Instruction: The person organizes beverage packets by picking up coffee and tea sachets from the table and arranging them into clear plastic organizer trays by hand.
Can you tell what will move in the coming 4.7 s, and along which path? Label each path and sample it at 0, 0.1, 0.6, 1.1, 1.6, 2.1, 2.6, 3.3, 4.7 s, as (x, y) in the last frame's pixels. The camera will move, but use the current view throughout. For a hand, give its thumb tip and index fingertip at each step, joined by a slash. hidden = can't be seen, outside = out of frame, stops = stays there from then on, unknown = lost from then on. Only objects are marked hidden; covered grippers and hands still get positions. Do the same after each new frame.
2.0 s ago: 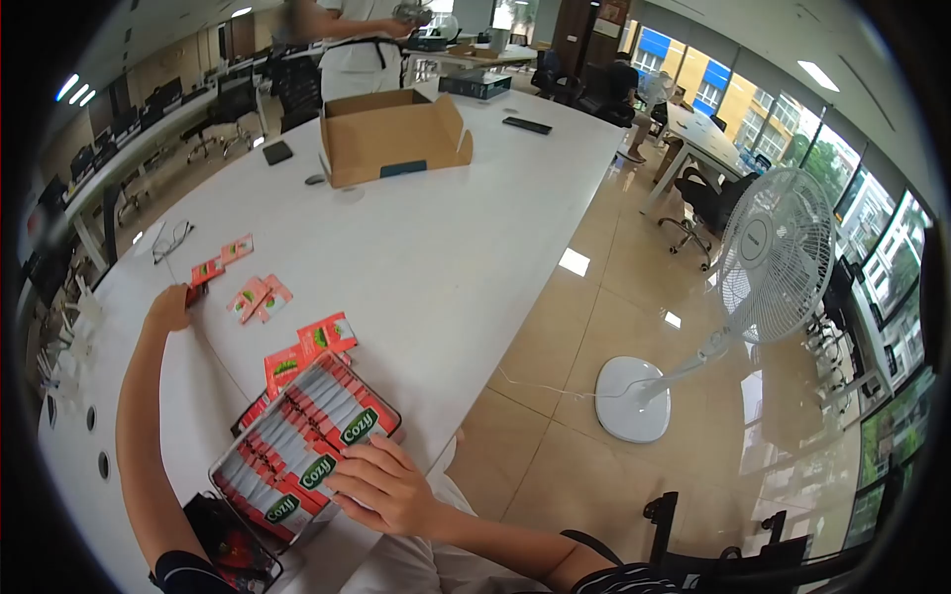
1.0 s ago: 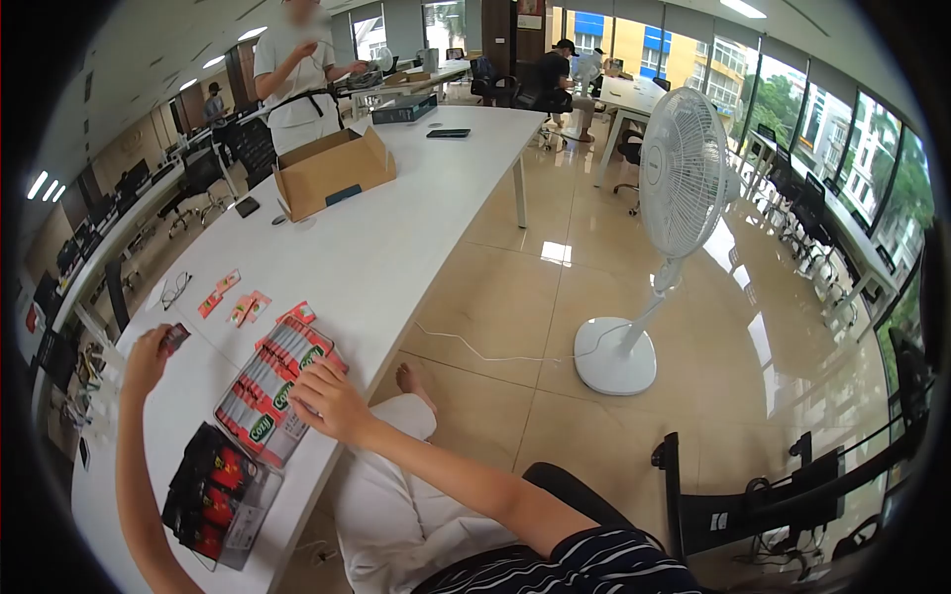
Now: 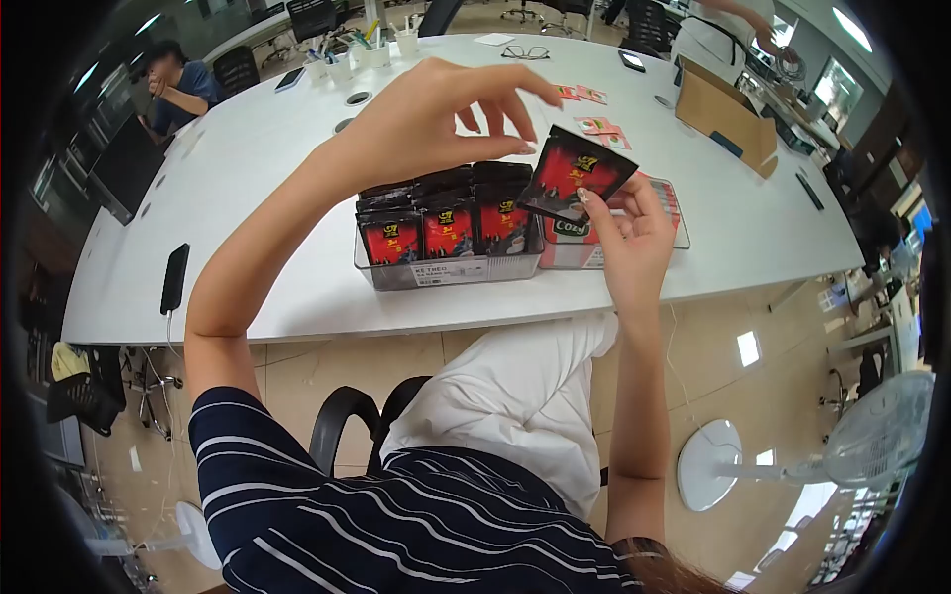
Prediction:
black and red coffee sachet: (576, 178) (560, 184) (504, 220) (507, 230) stops
bunch of pale pink Cozy tea sachets: (602, 131) (602, 131) (602, 131) (602, 131) (602, 131) (613, 137) (612, 90) (607, 104) (543, 121)
left hand: (522, 152)/(557, 105) (505, 161)/(535, 114) (495, 224)/(502, 206) (501, 230)/(508, 213) (574, 136)/(564, 124) (612, 146)/(614, 131) (596, 97)/(618, 88) (602, 101)/(610, 100) (525, 127)/(548, 106)
right hand: (582, 195)/(594, 177) (568, 197)/(579, 178) (584, 215)/(589, 200) (651, 234)/(639, 242) (645, 234)/(636, 245) (640, 239)/(640, 245) (638, 241)/(635, 244) (643, 240)/(635, 242) (588, 207)/(591, 201)

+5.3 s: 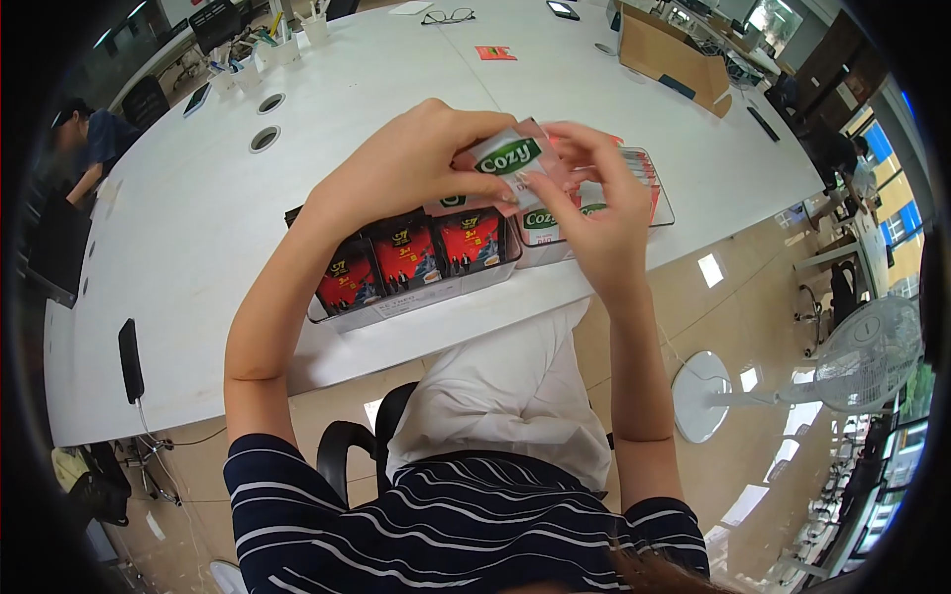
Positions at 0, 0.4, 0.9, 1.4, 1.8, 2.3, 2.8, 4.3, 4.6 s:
bunch of pale pink Cozy tea sachets: (513, 160) (476, 155) (486, 156) (488, 152) (507, 153) (635, 165) hidden hidden hidden
bunch of red Cozy tea sachets: (584, 140) (584, 140) (584, 140) (584, 140) (584, 140) (584, 140) (584, 140) (601, 128) (604, 137)
left hand: (497, 186)/(510, 140) (458, 171)/(529, 125) (470, 165)/(518, 100) (467, 157)/(523, 103) (482, 163)/(528, 110) (545, 188)/(578, 111) (526, 232)/(583, 147) (606, 134)/(598, 124) (605, 137)/(602, 121)
right hand: (542, 168)/(554, 132) (625, 203)/(628, 170) (611, 218)/(613, 195) (592, 223)/(560, 139) (580, 212)/(560, 137) (648, 166)/(652, 151) (643, 217)/(619, 143) (697, 199)/(661, 184) (694, 200)/(661, 185)

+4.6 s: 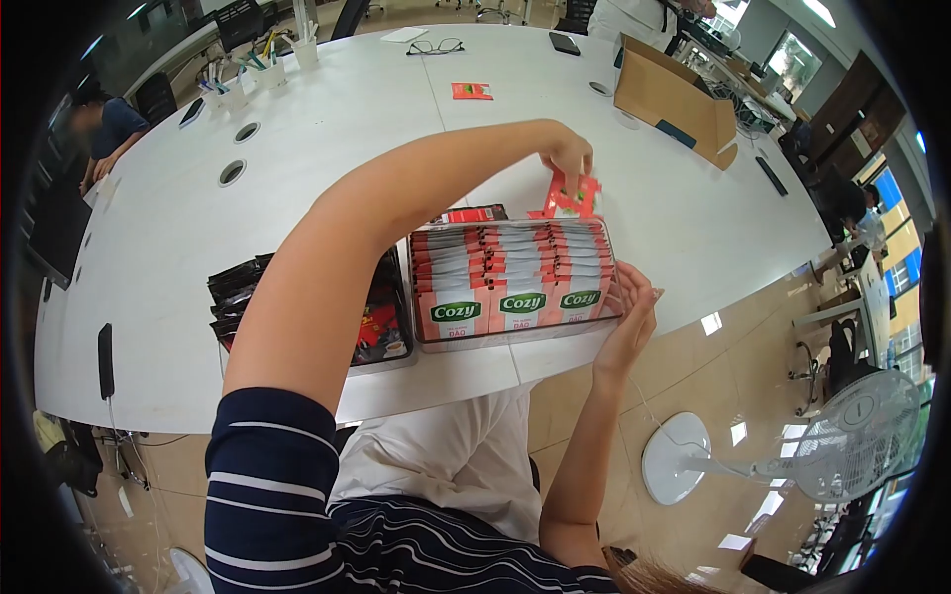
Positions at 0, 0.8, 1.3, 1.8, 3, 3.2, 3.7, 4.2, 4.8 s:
bunch of red Cozy tea sachets: (572, 195) (479, 98) (490, 79) (439, 348) (355, 246) (355, 247) (369, 295) (376, 275) (342, 238)
left hand: (572, 196)/(574, 175) (481, 104)/(472, 99) (476, 93)/(476, 79) (393, 358)/(411, 346) (311, 241)/(335, 240) (311, 247)/(334, 244) (332, 296)/(357, 280) (345, 274)/(350, 247) (331, 217)/(369, 228)
right hand: (655, 287)/(621, 263) (651, 288)/(615, 270) (653, 292)/(620, 273) (491, 358)/(494, 337) (450, 309)/(422, 229) (449, 324)/(433, 224) (411, 327)/(396, 300) (615, 294)/(616, 282) (524, 312)/(519, 276)

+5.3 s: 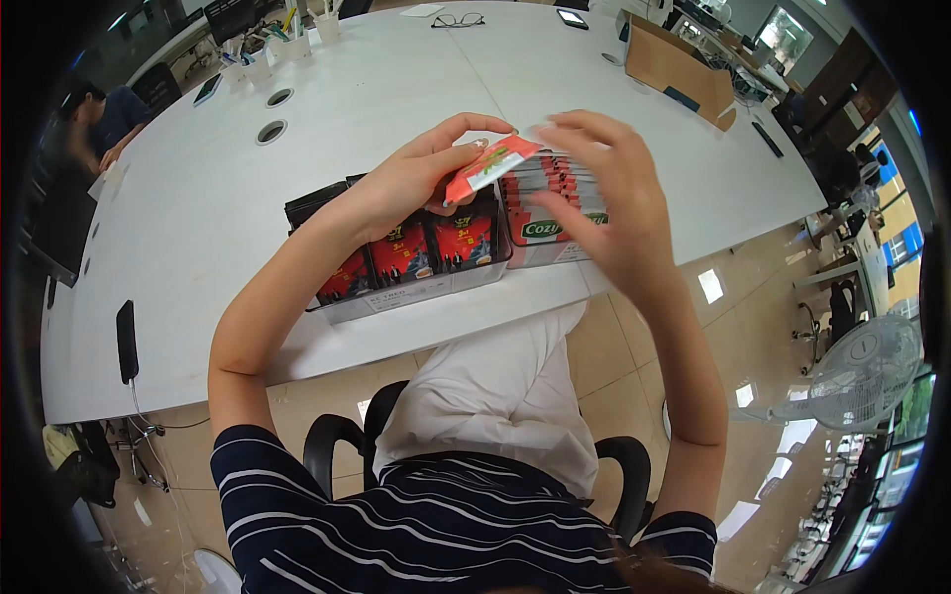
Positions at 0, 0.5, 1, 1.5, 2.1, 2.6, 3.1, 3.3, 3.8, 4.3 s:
black and red coffee sachet: (526, 155) (526, 155) (526, 155) (526, 155) (535, 166) (557, 170) (533, 105) (492, 69) (467, 235) (455, 241)
bunch of red Cozy tea sachets: (489, 168) (657, 212) hidden hidden hidden hidden hidden hidden hidden hidden
clear plastic tray of Cozy tea sachets: (568, 208) (568, 208) (568, 208) (588, 222) stops
left hand: (483, 147)/(509, 138) (511, 239)/(537, 208) (503, 297)/(536, 259) (515, 329)/(564, 288) (520, 173)/(541, 157) (530, 170)/(534, 161) (514, 95)/(524, 86) (475, 64)/(477, 40) (455, 241)/(462, 221) (426, 250)/(476, 168)
right hand: (545, 204)/(549, 147) (670, 207)/(668, 194) (643, 220)/(627, 154) (648, 238)/(616, 158) (676, 228)/(680, 178) (652, 299)/(670, 276) (596, 311)/(617, 276) (601, 306)/(616, 274) (605, 298)/(615, 273) (660, 249)/(667, 229)

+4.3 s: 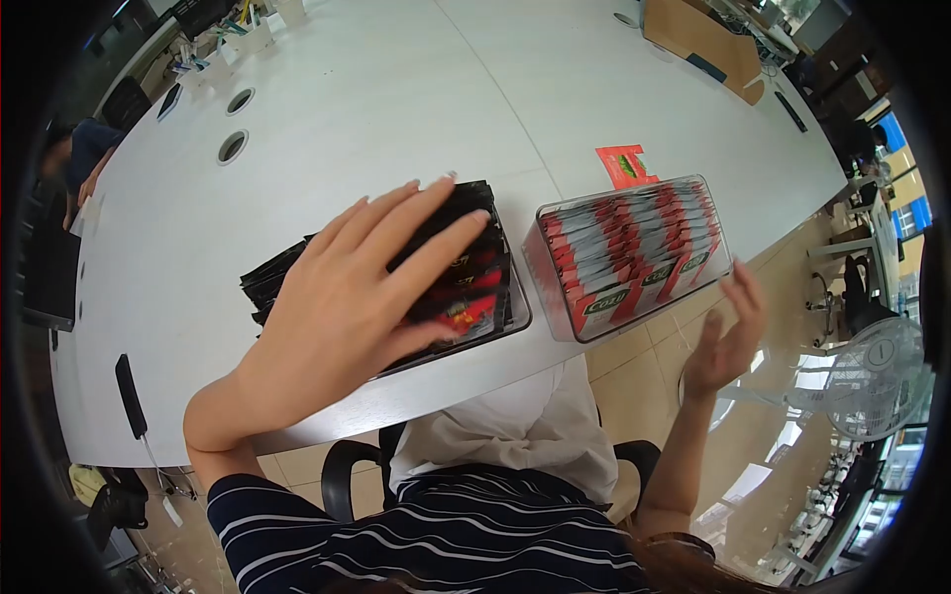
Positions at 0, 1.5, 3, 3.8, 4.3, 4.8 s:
red Cozy tea sachet: (627, 166) (734, 247) hidden hidden hidden hidden
left hand: (422, 332)/(481, 225) (248, 517)/(120, 391) unknown
right hand: (709, 300)/(720, 275) (753, 251)/(740, 235) (678, 327)/(691, 302) (656, 318)/(676, 286) (652, 316)/(685, 287) (691, 251)/(721, 174)

